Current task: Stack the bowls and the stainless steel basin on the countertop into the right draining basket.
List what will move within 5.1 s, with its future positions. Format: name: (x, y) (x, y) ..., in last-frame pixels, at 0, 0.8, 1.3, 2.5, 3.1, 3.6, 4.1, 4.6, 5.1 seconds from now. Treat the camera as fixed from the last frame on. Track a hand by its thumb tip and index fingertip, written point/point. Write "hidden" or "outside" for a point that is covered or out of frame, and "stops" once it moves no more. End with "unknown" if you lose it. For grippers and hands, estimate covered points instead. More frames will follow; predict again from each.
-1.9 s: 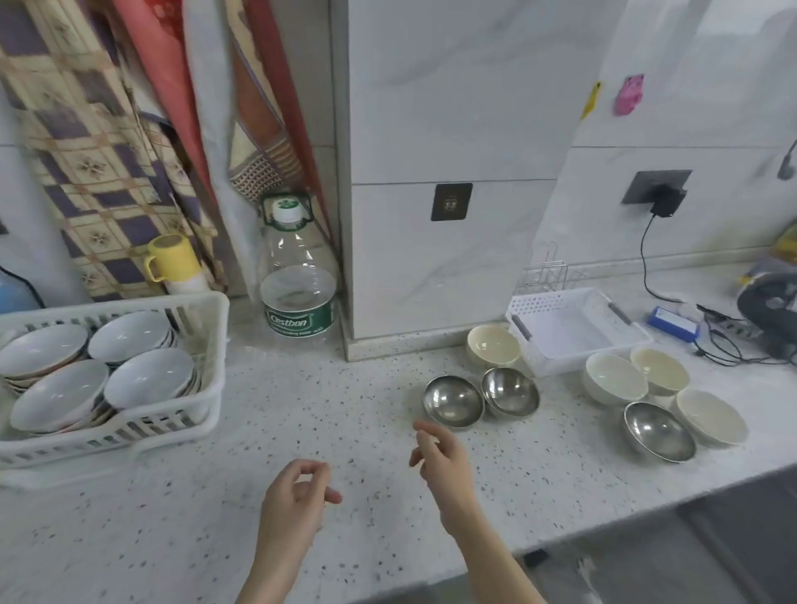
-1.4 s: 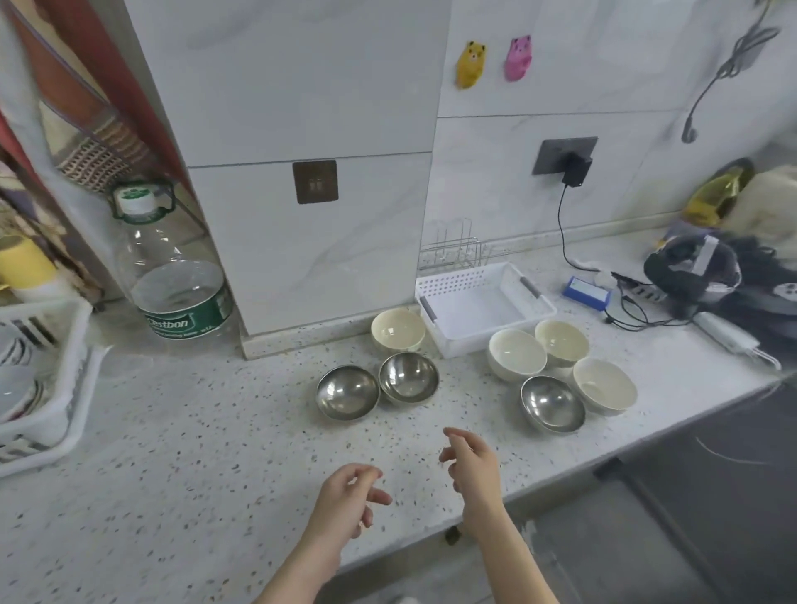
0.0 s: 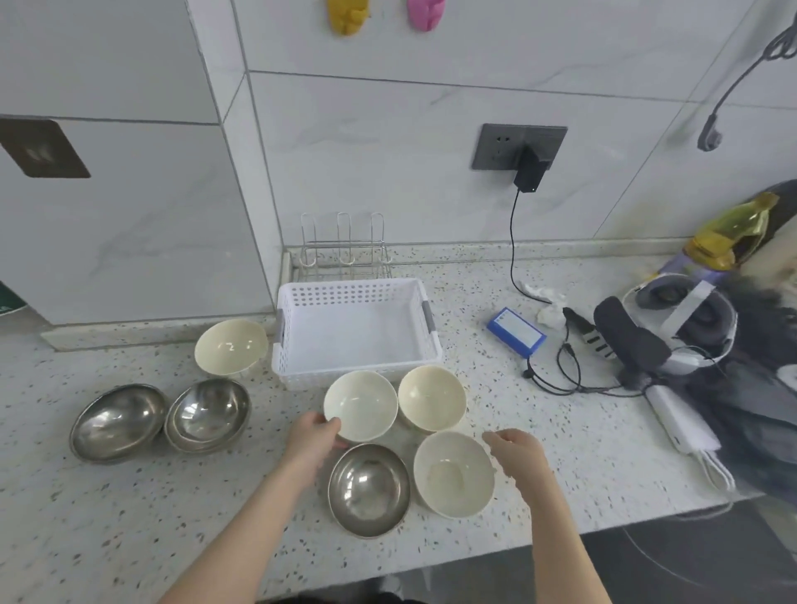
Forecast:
white ceramic bowl: (361, 405) (343, 398) (301, 349) (286, 299) (316, 296) (313, 298) (311, 297) (325, 293) (325, 293)
white ceramic bowl: (453, 473) (458, 475) (408, 358) (338, 312) hidden hidden hidden hidden hidden
left hand: (333, 427)/(337, 425) (310, 426)/(313, 417) (268, 382)/(278, 374) (260, 325)/(264, 314) (293, 316)/(298, 313) (247, 321)/(252, 325) (206, 360)/(197, 366) (196, 364)/(197, 361) (218, 372)/(223, 373)
right hand: (489, 439)/(497, 455) (500, 474)/(484, 474) (444, 377)/(438, 381) (348, 334)/(344, 335) (346, 309)/(343, 299) (346, 313)/(346, 305) (344, 313)/(350, 306) (369, 320)/(377, 314) (462, 367)/(471, 365)

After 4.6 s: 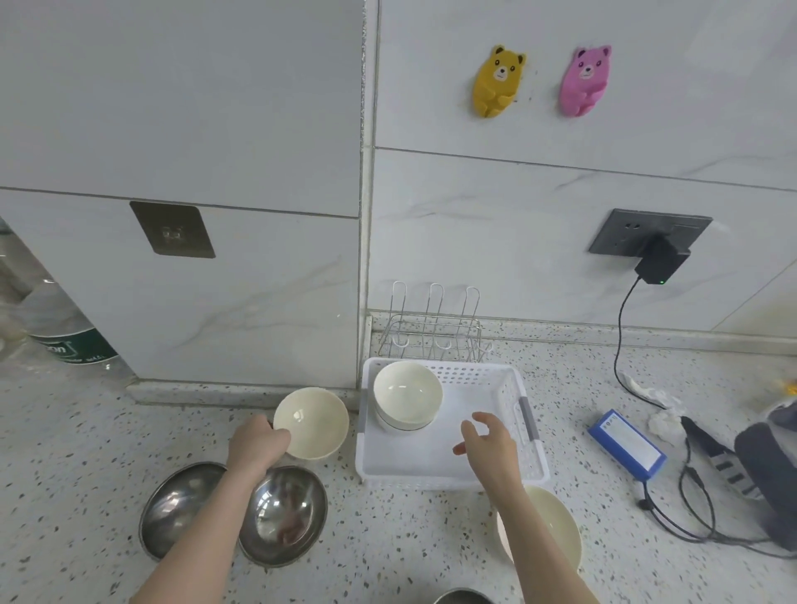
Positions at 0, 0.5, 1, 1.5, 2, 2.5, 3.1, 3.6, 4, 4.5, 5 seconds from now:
cream bowl with grid pattern: (311, 422) (328, 428) (397, 449) (407, 428) (396, 405) (390, 397) (391, 394) (468, 396) (499, 397) (485, 398) (485, 400)
cream bowl with grid pattern: (552, 528) (552, 528) (543, 537) (610, 480) (507, 429) (483, 410) (481, 405) (520, 395) (520, 395) hidden hidden
left hand: (273, 444)/(274, 442) (299, 467)/(304, 468) (374, 492)/(380, 496) (386, 468)/(394, 476) (373, 437)/(380, 440) (366, 423)/(374, 427) (367, 418)/(375, 422) (434, 404)/(436, 407) (457, 395)/(451, 396) (403, 414)/(404, 417) (397, 433)/(398, 437)
right hand: (467, 422)/(472, 411) (581, 503)/(586, 495) (574, 574)/(563, 579) (643, 510)/(625, 524) (530, 457)/(520, 469) (498, 440)/(495, 444) (494, 422)/(489, 439) (505, 408)/(500, 404) (522, 425)/(518, 417) (507, 425)/(504, 418) (504, 413)/(510, 413)

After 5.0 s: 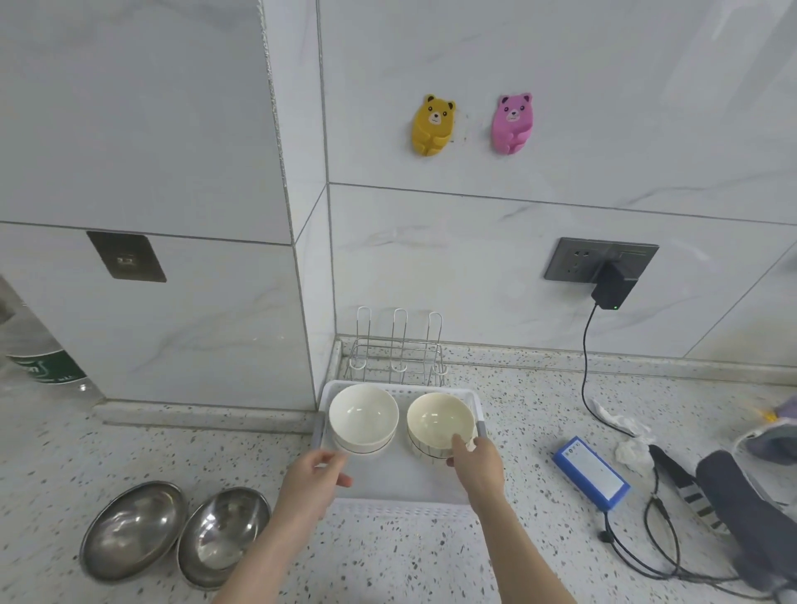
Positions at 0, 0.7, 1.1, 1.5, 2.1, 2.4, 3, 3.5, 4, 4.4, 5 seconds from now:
stainless steel bowl: (133, 531) (133, 531) (133, 531) (133, 531) (169, 499) (219, 472) (319, 453) (342, 461) (347, 473) (338, 475) (348, 482)
nested stainless steel bowls: (223, 536) (223, 536) (223, 536) (223, 536) (261, 533) (297, 551) (448, 488) (453, 481) (459, 478) (448, 471) (446, 479)
left hand: (342, 454)/(343, 459) (259, 536)/(266, 534) (125, 558)/(119, 551) (101, 566)/(93, 556) (122, 531)/(123, 504) (180, 500)/(173, 474) (296, 470)/(284, 443) (318, 480)/(309, 437) (321, 482)/(327, 485) (312, 484)/(316, 494) (325, 482)/(324, 485)
right hand: (455, 436)/(465, 438) (404, 500)/(398, 474) (255, 548)/(276, 512) (239, 566)/(280, 537) (288, 548)/(309, 513) (317, 566)/(346, 519) (469, 509)/(484, 476) (486, 489)/(481, 463) (496, 476)/(495, 491) (480, 471)/(474, 477) (467, 451)/(485, 441)

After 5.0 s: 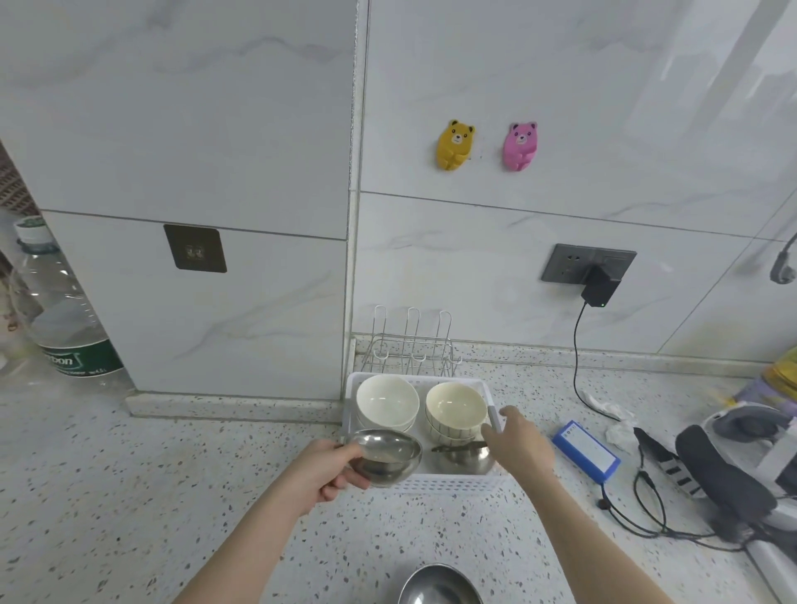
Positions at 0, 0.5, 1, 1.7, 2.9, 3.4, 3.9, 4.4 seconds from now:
stainless steel bowl: (440, 587) (440, 587) (440, 587) (440, 587) (394, 475) (390, 449) (420, 415) (394, 412)
left hand: (364, 454)/(362, 459) (374, 437)/(367, 453) (365, 431)/(362, 442) (367, 452)/(364, 453) (358, 477)/(359, 488) (361, 429)/(364, 455) (368, 442)/(371, 430) (362, 452)/(374, 435)
right hand: (486, 425)/(500, 419) (421, 447)/(424, 440) (407, 438)/(417, 436) (431, 469)/(424, 444) (436, 467)/(427, 454) (426, 452)/(426, 447) (453, 414)/(456, 415) (429, 409)/(430, 408)

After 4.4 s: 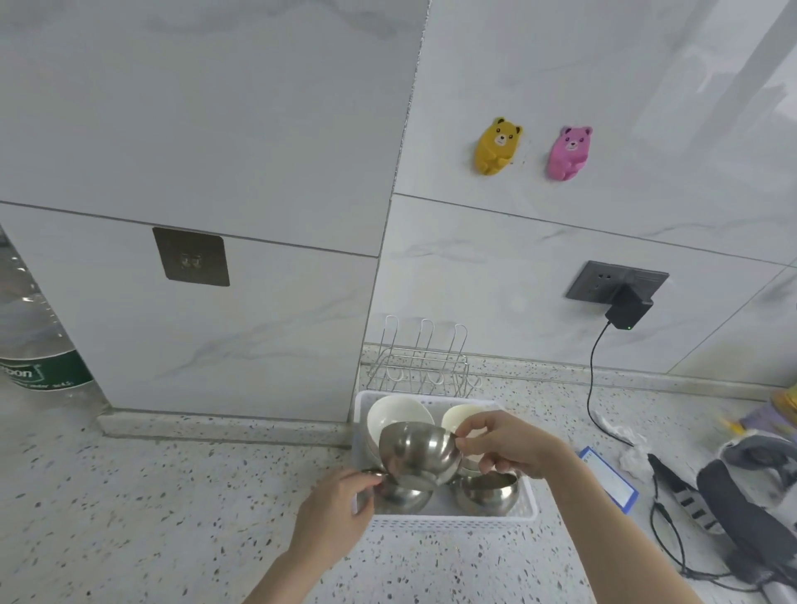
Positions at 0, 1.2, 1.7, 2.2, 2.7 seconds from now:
stainless steel bowl: (418, 453) (408, 440) (402, 441) (407, 445) (405, 469)
left hand: (376, 491)/(388, 470) (371, 488)/(377, 473) (382, 475)/(372, 450) (369, 484)/(380, 470) (378, 482)/(380, 440)
right hand: (455, 448)/(456, 445) (430, 410)/(426, 415) (422, 408)/(419, 419) (428, 411)/(431, 423) (417, 448)/(413, 456)

